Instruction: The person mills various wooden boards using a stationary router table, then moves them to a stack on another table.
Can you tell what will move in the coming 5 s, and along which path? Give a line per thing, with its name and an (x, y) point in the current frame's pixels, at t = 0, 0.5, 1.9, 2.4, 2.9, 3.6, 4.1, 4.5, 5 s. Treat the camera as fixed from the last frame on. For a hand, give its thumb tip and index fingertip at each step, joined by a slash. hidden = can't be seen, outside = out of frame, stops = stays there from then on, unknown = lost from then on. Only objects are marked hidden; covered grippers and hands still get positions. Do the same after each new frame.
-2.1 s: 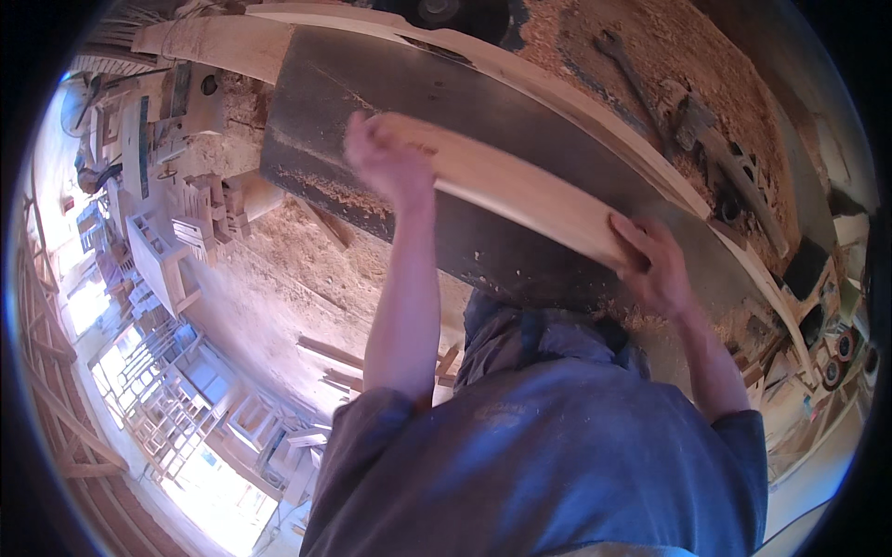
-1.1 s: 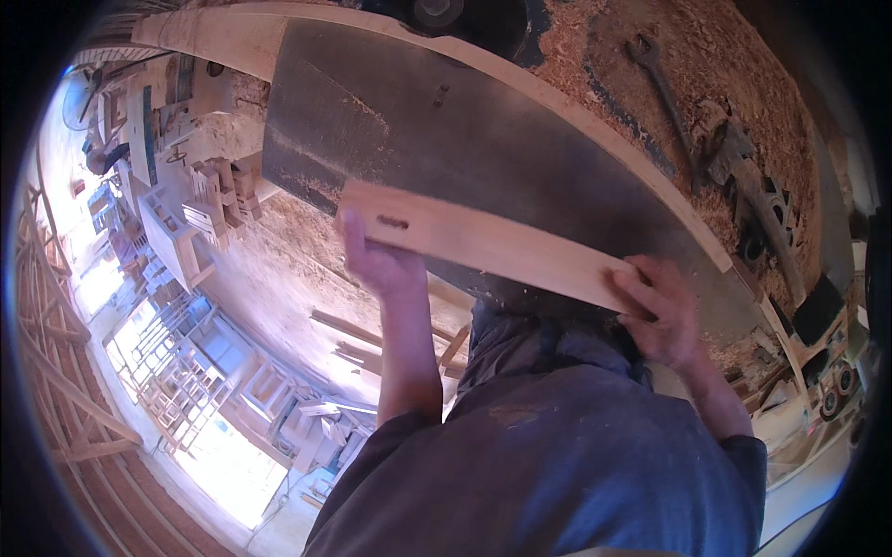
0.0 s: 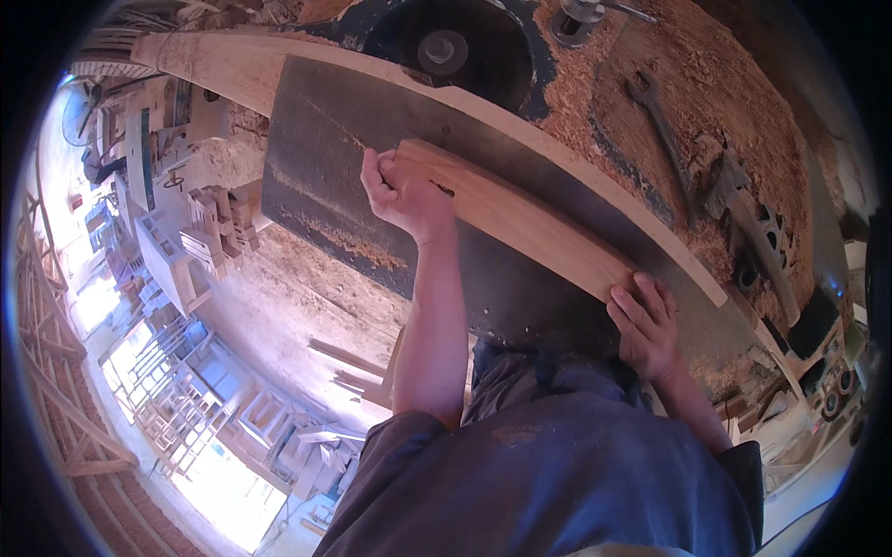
plain slotted wooden board: (520, 223) (489, 282) (521, 225) (510, 203) (513, 195) (514, 163) (522, 163) (513, 153) (482, 141)
left hand: (382, 163)/(374, 150) (354, 255)/(367, 225) (390, 161)/(364, 143) (373, 137)/(361, 126) (372, 141)/(356, 131) (369, 115)/(350, 105) (374, 103)/(352, 89) (369, 84)/(340, 70) (323, 78)/(312, 65)
right hand: (630, 316)/(618, 301) (615, 345)/(605, 301) (615, 314)/(608, 286) (617, 309)/(604, 298) (631, 302)/(616, 293) (631, 277)/(616, 274) (622, 264)/(613, 265) (605, 258)/(600, 256) (580, 247)/(580, 249)

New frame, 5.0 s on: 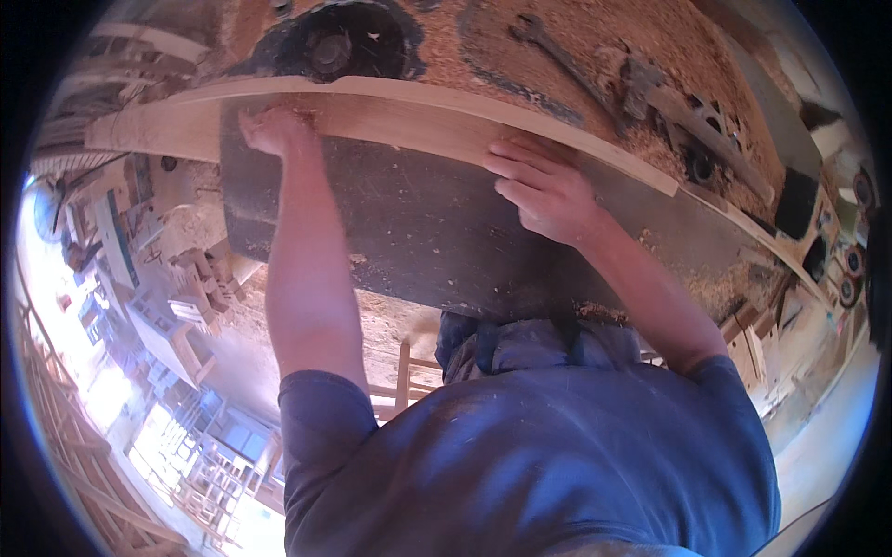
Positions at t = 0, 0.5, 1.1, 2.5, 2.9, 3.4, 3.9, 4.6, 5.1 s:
plain slotted wooden board: (401, 125) (367, 130) (330, 121) (279, 112) (282, 114) (288, 185) (313, 207) (328, 361) (247, 384)
left hand: (256, 114)/(245, 106) (251, 114)/(242, 112) (233, 117)/(210, 126) (194, 114)/(187, 111) (217, 90)/(222, 97) (208, 169)/(209, 164) (211, 259)/(204, 245) (340, 361)/(321, 346) (319, 376)/(308, 357)
right hand: (516, 190)/(514, 190) (459, 182)/(458, 179) (399, 167)/(395, 161) (336, 149)/(332, 148) (353, 148)/(340, 146) (353, 240)/(340, 237) (414, 261)/(401, 252) (391, 286)/(372, 269) (274, 337)/(269, 312)

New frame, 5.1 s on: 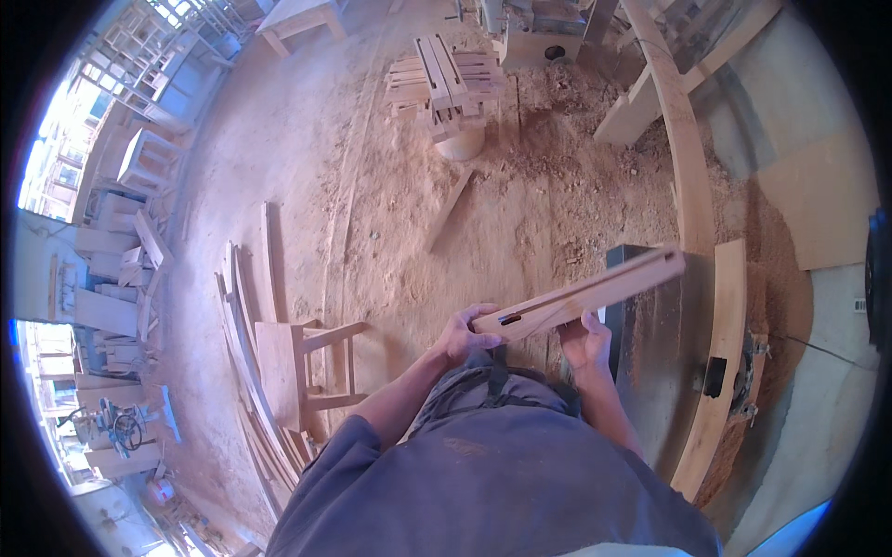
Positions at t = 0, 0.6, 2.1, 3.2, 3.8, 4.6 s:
plain slotted wooden board: (578, 299) (517, 89) (464, 33) (446, 52) (445, 60) hidden
left hand: (497, 339)/(496, 310) (493, 186)/(498, 172) (455, 91)/(421, 82) (431, 212)/(411, 207) (411, 231)/(412, 220) (473, 363)/(466, 352)
right hand: (587, 316)/(582, 289) (557, 117)/(524, 111) (470, 78)/(487, 61) (457, 89)/(460, 85) (535, 304)/(539, 311) (474, 429)/(478, 426)

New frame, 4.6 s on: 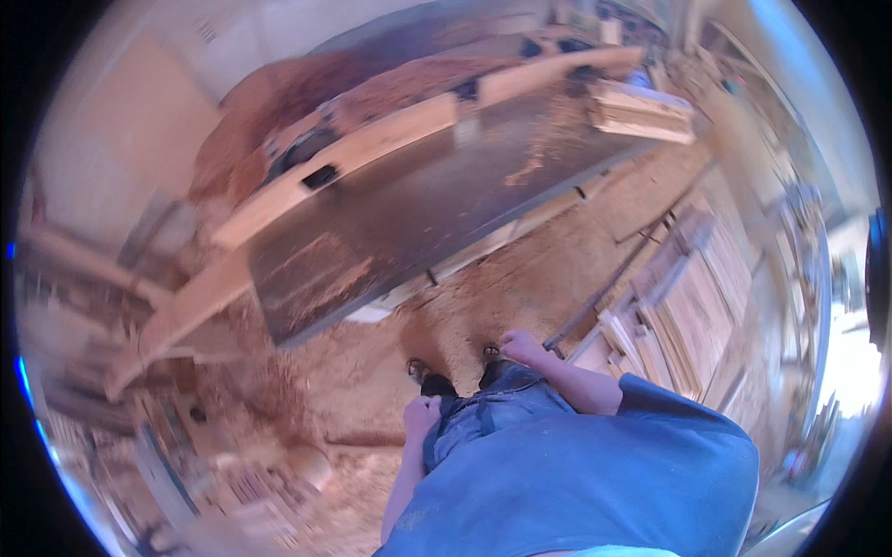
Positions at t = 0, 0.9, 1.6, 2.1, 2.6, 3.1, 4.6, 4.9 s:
knotty slotted wooden board: (644, 97) (644, 97) (644, 97) (643, 103) (595, 105) (490, 156) (425, 169) (409, 165)
left hand: (437, 398)/(433, 406) (475, 255)/(475, 250) (592, 95)/(568, 99) (602, 97)/(571, 90) (546, 120)/(506, 112) (445, 211)/(405, 222) (335, 220)/(314, 246) (341, 220)/(332, 234)
right hand: (503, 352)/(500, 347) (527, 287)/(532, 279) (637, 141)/(631, 143) (656, 117)/(643, 118) (610, 116)/(602, 114) (508, 153)/(498, 154) (493, 139)/(493, 136) (486, 133)/(465, 121)

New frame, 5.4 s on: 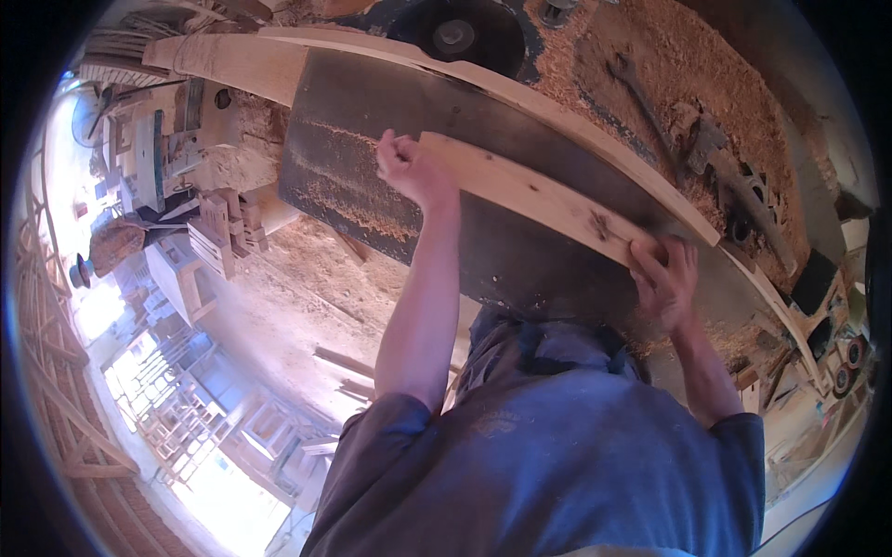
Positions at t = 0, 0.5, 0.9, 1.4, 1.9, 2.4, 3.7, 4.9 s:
knotty slotted wooden board: (541, 198) (535, 194) (536, 176) (541, 170) (543, 158) (534, 149) (517, 131) (446, 103)
left hand: (400, 141)/(393, 133) (400, 137)/(382, 131) (406, 120)/(384, 114) (410, 109)/(382, 106) (415, 96)/(388, 91) (411, 92)/(383, 88) (370, 72)/(342, 62) (294, 54)/(315, 44)
right hand: (643, 272)/(637, 246) (640, 276)/(627, 264) (644, 266)/(630, 254) (646, 262)/(632, 250) (647, 257)/(633, 246) (646, 250)/(633, 240) (607, 221)/(607, 222) (533, 175)/(537, 178)

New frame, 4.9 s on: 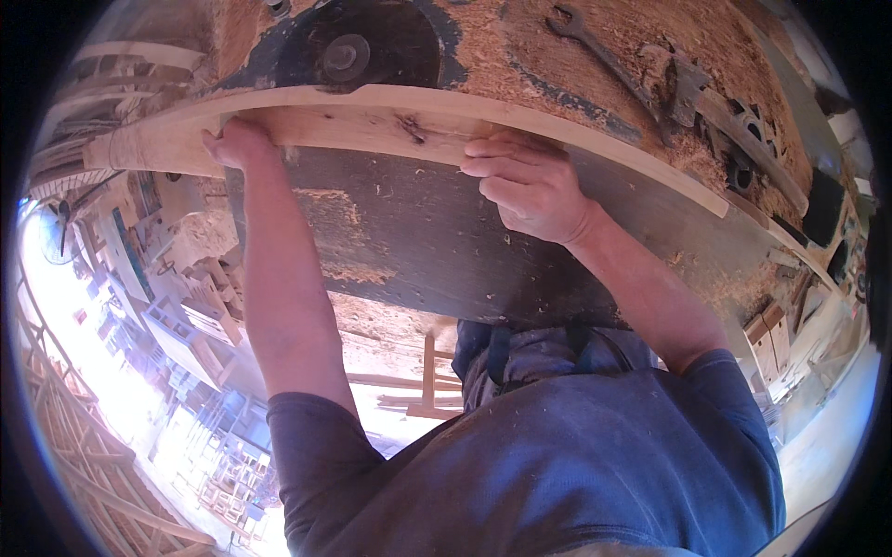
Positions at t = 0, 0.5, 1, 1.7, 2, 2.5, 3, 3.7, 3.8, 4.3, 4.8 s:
knotty slotted wooden board: (374, 131) (345, 127) (322, 125) (303, 117) (277, 183) (337, 218) (349, 176) (342, 117) (333, 120) (316, 114) (269, 161)
left hand: (207, 128)/(226, 106) (205, 127)/(201, 124) (195, 128)/(187, 124) (226, 107)/(197, 146) (276, 155)/(241, 168) (307, 223)/(279, 220) (342, 155)/(297, 175) (295, 119)/(264, 138) (287, 119)/(258, 137) (271, 111)/(242, 136) (324, 145)/(275, 164)
right hand: (496, 185)/(501, 190) (453, 182)/(450, 181) (418, 165)/(422, 173) (385, 163)/(381, 171) (368, 276)/(353, 280) (450, 350)/(432, 347) (504, 236)/(470, 214) (450, 165)/(423, 160) (438, 164)/(413, 159) (405, 146)/(384, 147) (378, 225)/(354, 221)

